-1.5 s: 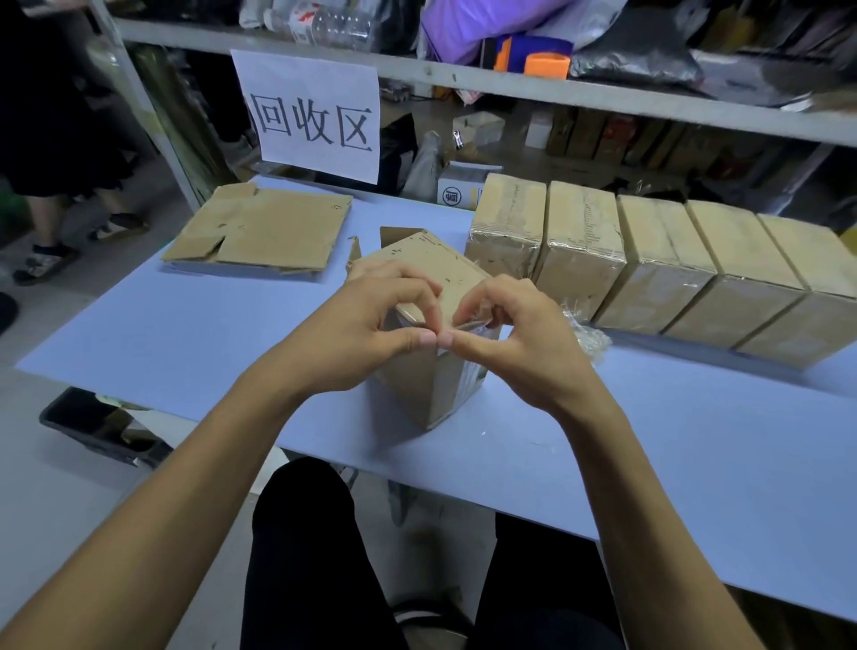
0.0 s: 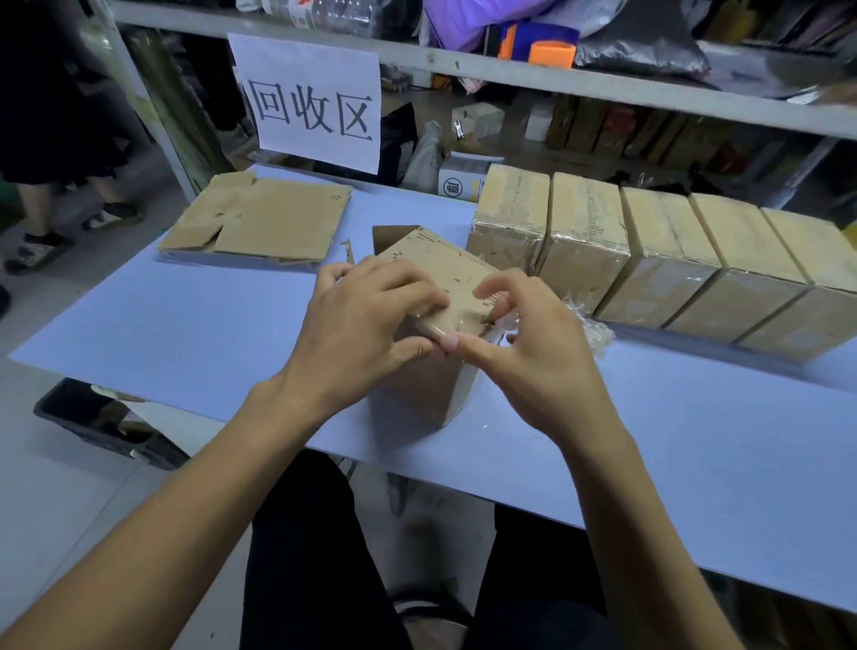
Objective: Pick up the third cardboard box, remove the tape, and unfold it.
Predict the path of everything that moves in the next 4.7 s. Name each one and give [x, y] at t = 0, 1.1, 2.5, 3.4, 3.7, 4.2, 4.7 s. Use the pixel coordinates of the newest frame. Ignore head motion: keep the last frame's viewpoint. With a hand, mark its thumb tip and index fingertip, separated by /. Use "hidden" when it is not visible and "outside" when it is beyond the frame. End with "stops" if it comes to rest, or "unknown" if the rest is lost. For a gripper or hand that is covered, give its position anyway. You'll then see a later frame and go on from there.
strip of clear tape: hidden hidden [533, 302] [504, 325] [513, 335] [496, 310] [497, 326]
left hand: [444, 341]/[443, 304] [499, 333]/[444, 291] [495, 317]/[471, 301] [495, 322]/[465, 295] [492, 328]/[465, 294] [474, 305]/[453, 274] [475, 275]/[497, 270]
right hand: [445, 339]/[468, 311] [489, 315]/[537, 332] [486, 293]/[535, 266] [495, 284]/[518, 295] [480, 268]/[498, 284] [532, 285]/[530, 291] [454, 319]/[471, 303]

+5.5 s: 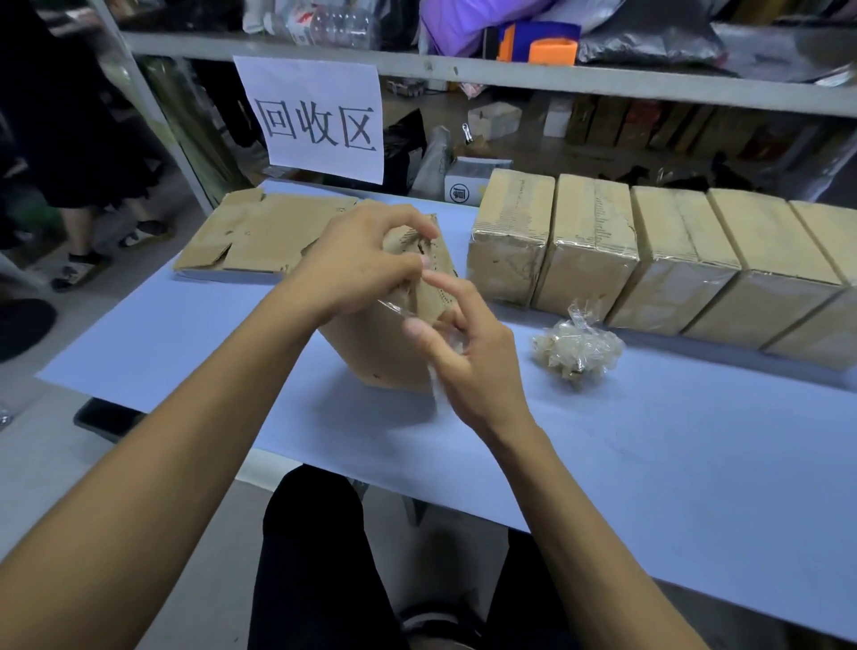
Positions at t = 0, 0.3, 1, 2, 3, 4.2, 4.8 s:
small brown cardboard box: [391, 311] [423, 327] [462, 385] [405, 354] [409, 357] [424, 355] [427, 353]
strip of clear tape: hidden hidden hidden [469, 373] [491, 398] [534, 322] [490, 321]
left hand: [429, 256]/[443, 235] [343, 261]/[347, 238] [466, 423]/[443, 326] [397, 387]/[439, 331] [422, 352]/[448, 320] [463, 400]/[473, 318] [462, 404]/[479, 322]
right hand: [409, 321]/[415, 293] [379, 311]/[394, 316] [488, 328]/[497, 330] [484, 372]/[453, 370] [442, 401]/[478, 405] [532, 316]/[542, 318] [500, 338]/[488, 315]

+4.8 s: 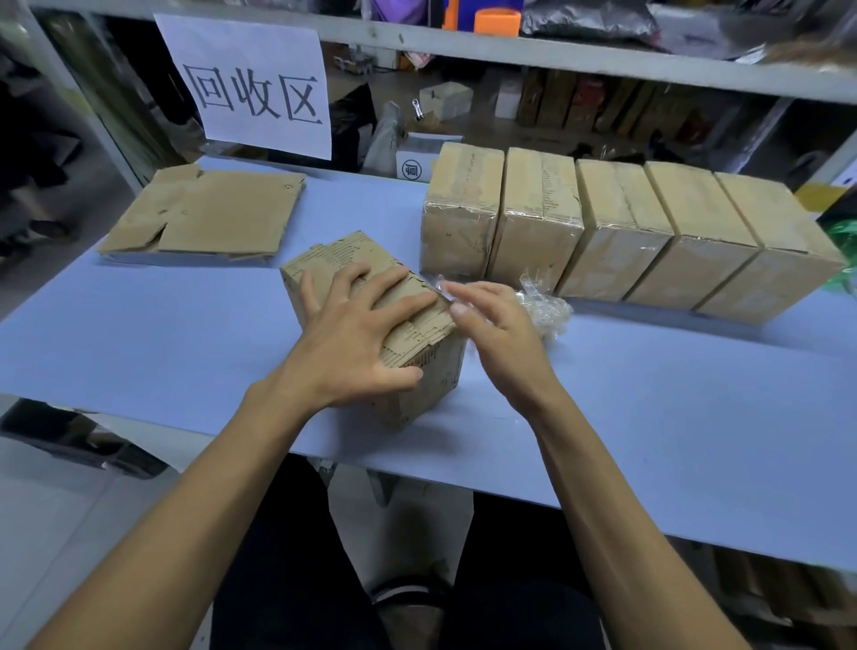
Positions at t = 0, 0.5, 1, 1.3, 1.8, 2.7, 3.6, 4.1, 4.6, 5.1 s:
small brown cardboard box: [382, 324] [398, 325] [394, 326] [364, 329] [340, 302] [332, 296] [335, 246] [344, 246] [248, 234] [204, 201]
crumpled ball of clear tape: [542, 312] [523, 318] [489, 319] stops
strip of clear tape: [443, 290] [531, 290] hidden hidden hidden hidden hidden hidden hidden hidden
left hand: [419, 372]/[433, 292] [422, 376]/[437, 306] [422, 357]/[401, 318] [374, 364]/[350, 331] [233, 306]/[255, 249] [228, 306]/[236, 242] [273, 277]/[230, 235] [245, 274]/[250, 221] [176, 293]/[151, 259] [127, 219]/[124, 202]
right hand: [453, 305]/[442, 284] [550, 304]/[537, 298] [460, 284]/[469, 265] [369, 361]/[386, 274] [433, 250]/[432, 214] [428, 298]/[403, 277] [393, 288]/[405, 253] [403, 259]/[411, 231] [352, 268]/[365, 232] [237, 230]/[259, 213]

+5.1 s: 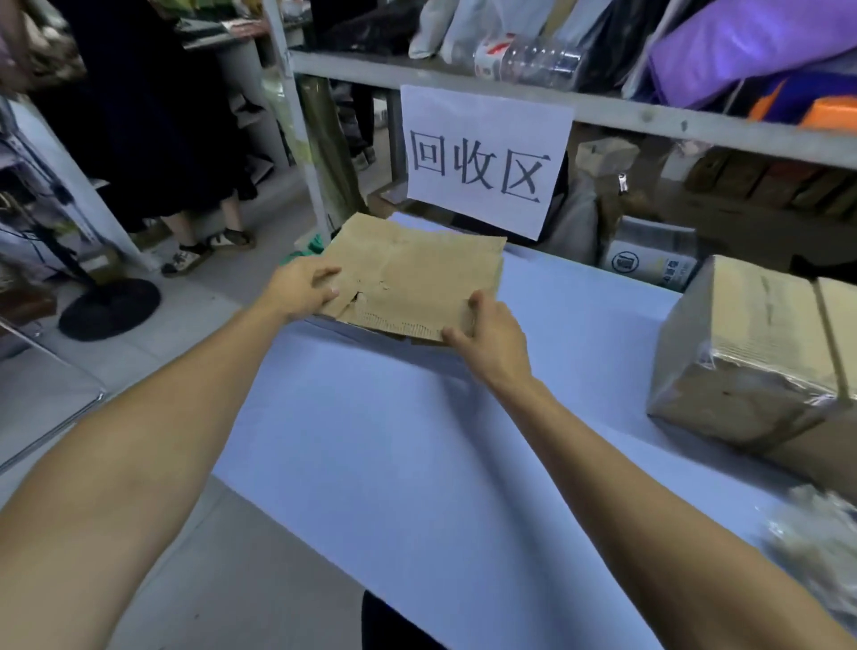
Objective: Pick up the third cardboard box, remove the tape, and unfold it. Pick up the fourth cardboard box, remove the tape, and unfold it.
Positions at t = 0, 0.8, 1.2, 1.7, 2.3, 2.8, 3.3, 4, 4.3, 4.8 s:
small brown cardboard box: [408, 277] [456, 270] stops
small brown cardboard box: [743, 348] [743, 348] [752, 348] [692, 454] [771, 577] [803, 620] [795, 629] [693, 538] [685, 531] [688, 531]
left hand: [337, 289]/[336, 268] [523, 299]/[524, 280] [713, 397]/[743, 324] [731, 449]/[740, 374] outside outside outside outside/[770, 579] outside/[746, 574] outside/[754, 576]
right hand: [447, 326]/[470, 308] [604, 362]/[608, 332] [785, 426]/[804, 378] [794, 506]/[846, 466] outside outside outside outside [849, 649]/outside [832, 638]/outside

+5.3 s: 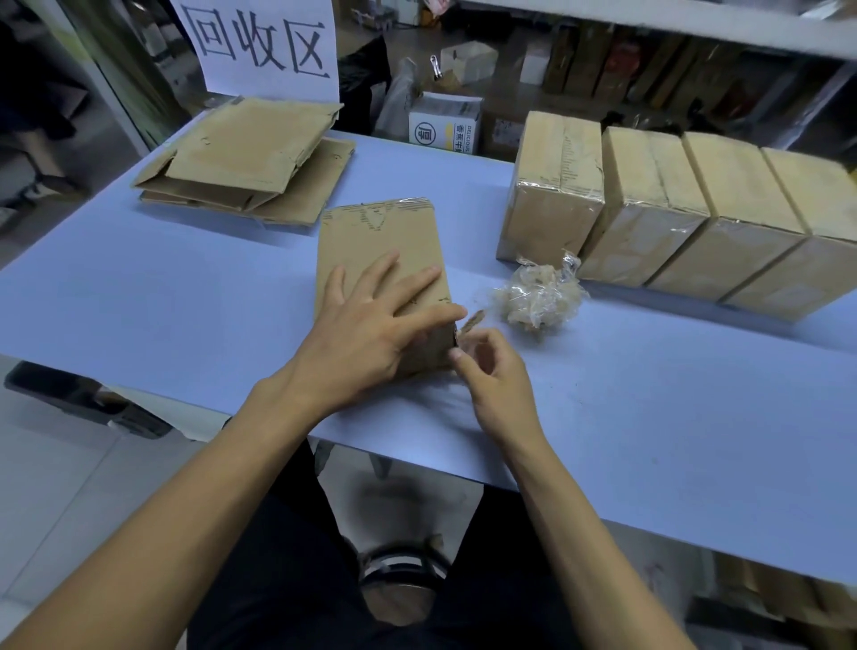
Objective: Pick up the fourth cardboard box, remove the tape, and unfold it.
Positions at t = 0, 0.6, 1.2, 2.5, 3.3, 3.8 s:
small brown cardboard box: [384, 279] [366, 288] [365, 286] [351, 302] [314, 309] [311, 302]
strip of clear tape: [470, 324] [442, 264] [452, 308] [380, 226] [409, 260] [424, 276]
left hand: [419, 333]/[456, 311] [366, 329]/[351, 312] [395, 326]/[375, 322] [363, 346]/[357, 278] [390, 347]/[342, 294] [375, 340]/[324, 291]
right hand: [447, 352]/[457, 350] [417, 298]/[427, 322] [475, 286]/[436, 293] [368, 243]/[372, 231] [398, 253]/[403, 278] [413, 280]/[400, 269]

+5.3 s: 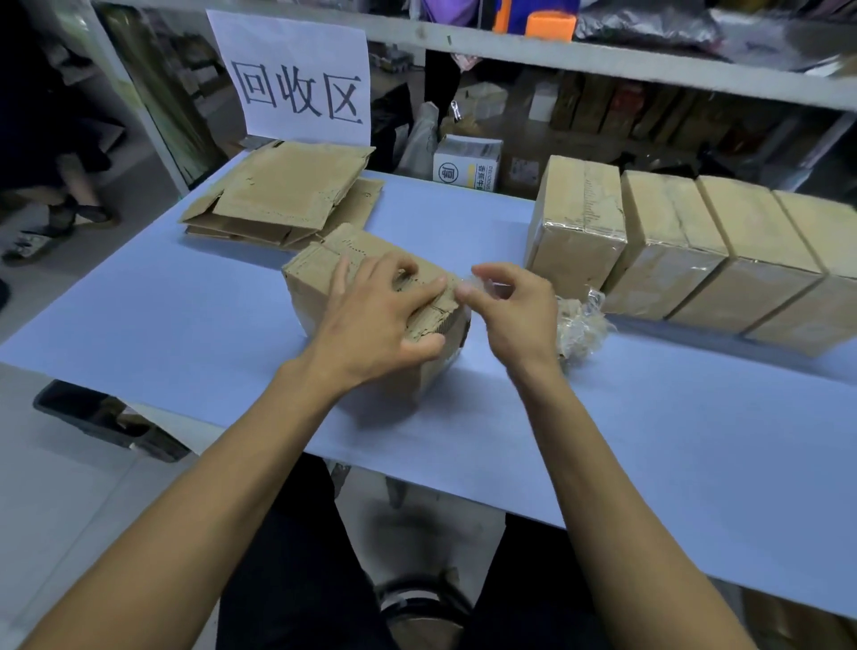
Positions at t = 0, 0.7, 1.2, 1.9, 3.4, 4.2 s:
small brown cardboard box: [379, 306] [430, 316] [402, 305] [394, 304] [404, 285] [373, 299]
strip of clear tape: hidden hidden hidden hidden [403, 307] [419, 297]
left hand: [440, 339]/[445, 282] [440, 352]/[474, 304] [345, 357]/[377, 270] [396, 360]/[400, 316] [383, 338]/[404, 289] [378, 320]/[361, 308]
right hand: [459, 286]/[471, 269] [542, 311]/[569, 257] [461, 320]/[465, 312] [447, 349]/[461, 337] [388, 331]/[417, 316] [409, 340]/[406, 333]

